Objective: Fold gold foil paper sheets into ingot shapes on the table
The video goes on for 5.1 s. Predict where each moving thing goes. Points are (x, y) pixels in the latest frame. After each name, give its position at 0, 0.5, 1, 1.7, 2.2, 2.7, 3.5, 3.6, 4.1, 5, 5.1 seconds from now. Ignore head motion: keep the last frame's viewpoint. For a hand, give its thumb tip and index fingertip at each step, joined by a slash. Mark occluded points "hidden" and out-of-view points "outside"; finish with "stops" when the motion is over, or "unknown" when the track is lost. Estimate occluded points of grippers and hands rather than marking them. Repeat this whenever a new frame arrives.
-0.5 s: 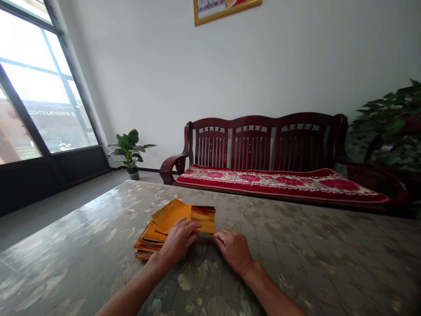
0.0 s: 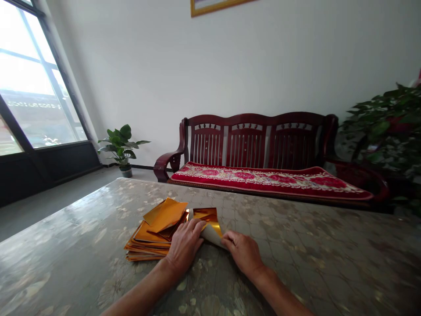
gold foil sheet with pale back: (212, 231) (224, 235) (245, 225) (245, 228) (242, 235) (241, 242) (248, 246) (248, 249) (250, 236) (245, 242) (246, 242)
thin bunch of gold foil sheets: (203, 219) (208, 223) (206, 224) (205, 217) (186, 211) stops
left hand: (200, 237)/(207, 224) (210, 243)/(215, 233) (203, 238)/(211, 233) (209, 230)/(216, 227) (185, 224)/(194, 218) (235, 227)/(234, 216) (232, 250)/(239, 246) (235, 255)/(242, 252) (234, 244)/(242, 243) (235, 251)/(236, 257) (234, 250)/(235, 255)
right hand: (224, 239)/(223, 244) (242, 245)/(239, 246) (260, 246)/(250, 244) (257, 247)/(248, 247) (257, 253)/(248, 254) (253, 261)/(245, 263) (262, 254)/(251, 238) (267, 259)/(252, 243) (259, 250)/(247, 234) (256, 259)/(252, 257) (256, 256)/(255, 260)

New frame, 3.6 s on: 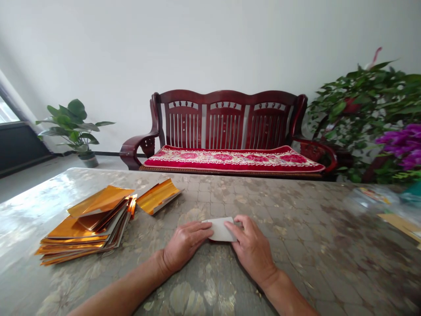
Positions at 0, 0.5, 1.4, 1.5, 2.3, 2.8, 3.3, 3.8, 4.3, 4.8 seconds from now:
gold foil sheet with pale back: (221, 230) (222, 218) (219, 223) (219, 223) (219, 226) (220, 227) stops
left hand: (207, 238)/(215, 234) (205, 228)/(215, 226) (208, 233)/(209, 238) (207, 232)/(209, 236) (210, 235)/(204, 241) (210, 237)/(203, 241) (211, 237)/(203, 241) (211, 237)/(202, 239) (211, 238)/(202, 240) (214, 248)/(217, 248)
right hand: (238, 236)/(225, 223) (231, 230)/(220, 217) (228, 238)/(225, 236) (229, 235)/(228, 238) (231, 235)/(235, 244) (232, 238)/(236, 247) (231, 239)/(235, 246) (232, 240)/(235, 247) (231, 244)/(235, 251) (226, 248)/(218, 249)

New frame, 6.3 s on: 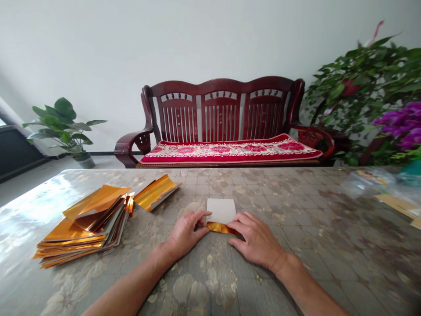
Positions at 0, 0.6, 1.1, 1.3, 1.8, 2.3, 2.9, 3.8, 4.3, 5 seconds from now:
gold foil sheet with pale back: (221, 216) (222, 224) (224, 244) (223, 243) (221, 241) (222, 241) (222, 243) (221, 241) (224, 239) (224, 243)
left hand: (206, 228)/(211, 216) (214, 215)/(215, 221) (211, 223)/(215, 223) (211, 225)/(216, 224) (213, 227)/(214, 229) (211, 232)/(212, 231) (210, 239)/(212, 233) (206, 237)/(210, 234) (206, 234)/(210, 235) (211, 231)/(212, 226)
right hand: (231, 238)/(228, 230) (232, 219)/(232, 230) (229, 224)/(222, 224) (230, 225)/(223, 225) (231, 228)/(229, 230) (231, 231)/(229, 234) (232, 234)/(230, 238) (238, 234)/(231, 240) (244, 231)/(246, 238) (242, 232)/(238, 232)

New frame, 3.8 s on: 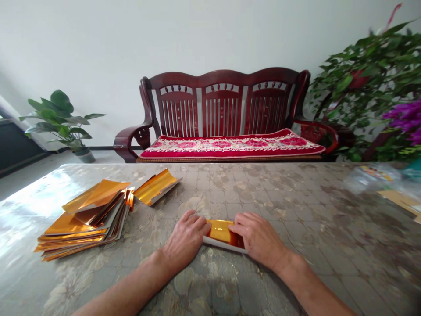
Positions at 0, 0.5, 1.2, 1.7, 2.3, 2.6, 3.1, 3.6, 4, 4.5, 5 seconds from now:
gold foil sheet with pale back: (222, 235) (225, 234) (225, 238) (224, 218) (221, 211) (216, 210) stops
left hand: (207, 231)/(211, 229) (207, 229)/(211, 229) (212, 226)/(213, 221) (209, 210)/(212, 215) (207, 216)/(208, 221) (206, 218)/(206, 225) (210, 221)/(209, 223) (206, 220)/(206, 221) (206, 217)/(203, 220) (206, 216)/(200, 220) (208, 216)/(210, 212)
right hand: (239, 229)/(232, 235) (245, 226)/(247, 233) (243, 227)/(239, 227) (243, 213)/(237, 214) (241, 218)/(230, 216) (234, 221)/(227, 222) (227, 223)/(225, 225) (228, 218)/(227, 220) (229, 216)/(229, 219) (230, 216)/(229, 217) (231, 215)/(227, 209)

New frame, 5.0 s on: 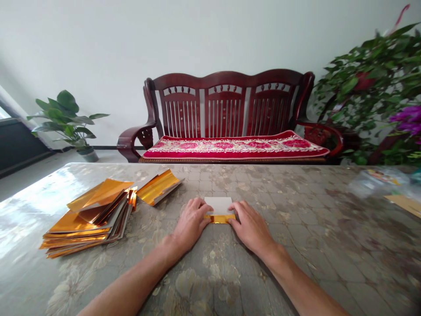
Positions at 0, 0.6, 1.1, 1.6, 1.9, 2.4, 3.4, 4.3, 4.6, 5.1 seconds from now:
gold foil sheet with pale back: (219, 210) (219, 210) (216, 203) (223, 208) (222, 213) (221, 219) (225, 225) (220, 227) stops
left hand: (210, 217)/(212, 213) (207, 235)/(212, 229) (203, 224)/(211, 217) (208, 218)/(215, 211) (212, 220)/(213, 223) (209, 226)/(209, 228) (216, 235)/(213, 234) (216, 235)/(214, 235) (216, 236)/(216, 233) (212, 232)/(214, 231)
right hand: (233, 217)/(229, 211) (234, 226)/(229, 227) (238, 213)/(231, 201) (228, 221)/(223, 218) (222, 230)/(220, 228) (233, 213)/(232, 204) (236, 220)/(229, 208) (225, 226)/(219, 226) (227, 230)/(220, 229) (227, 232)/(219, 231)

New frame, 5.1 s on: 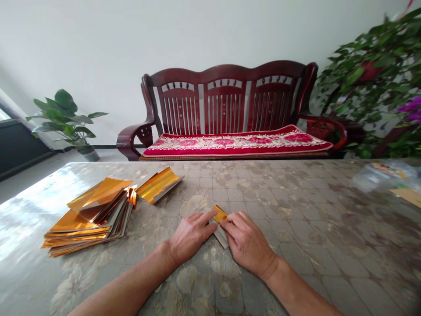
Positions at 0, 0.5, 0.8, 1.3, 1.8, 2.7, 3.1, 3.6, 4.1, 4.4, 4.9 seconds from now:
left hand: (213, 229)/(215, 228) (217, 229)/(217, 228) (218, 229)/(216, 228) (217, 228)/(216, 228) (217, 230)/(213, 230) (215, 226)/(221, 220) (211, 221)/(221, 218) (210, 219)/(218, 218) (214, 220)/(224, 213) (212, 219)/(221, 211) (207, 206)/(217, 200)
right hand: (228, 229)/(219, 228) (225, 231)/(218, 231) (229, 231)/(217, 226) (229, 232)/(222, 239) (233, 237)/(222, 240) (234, 229)/(222, 232) (234, 228)/(222, 227) (233, 227)/(221, 222) (233, 228)/(222, 224) (234, 228)/(224, 223) (231, 229)/(224, 220)

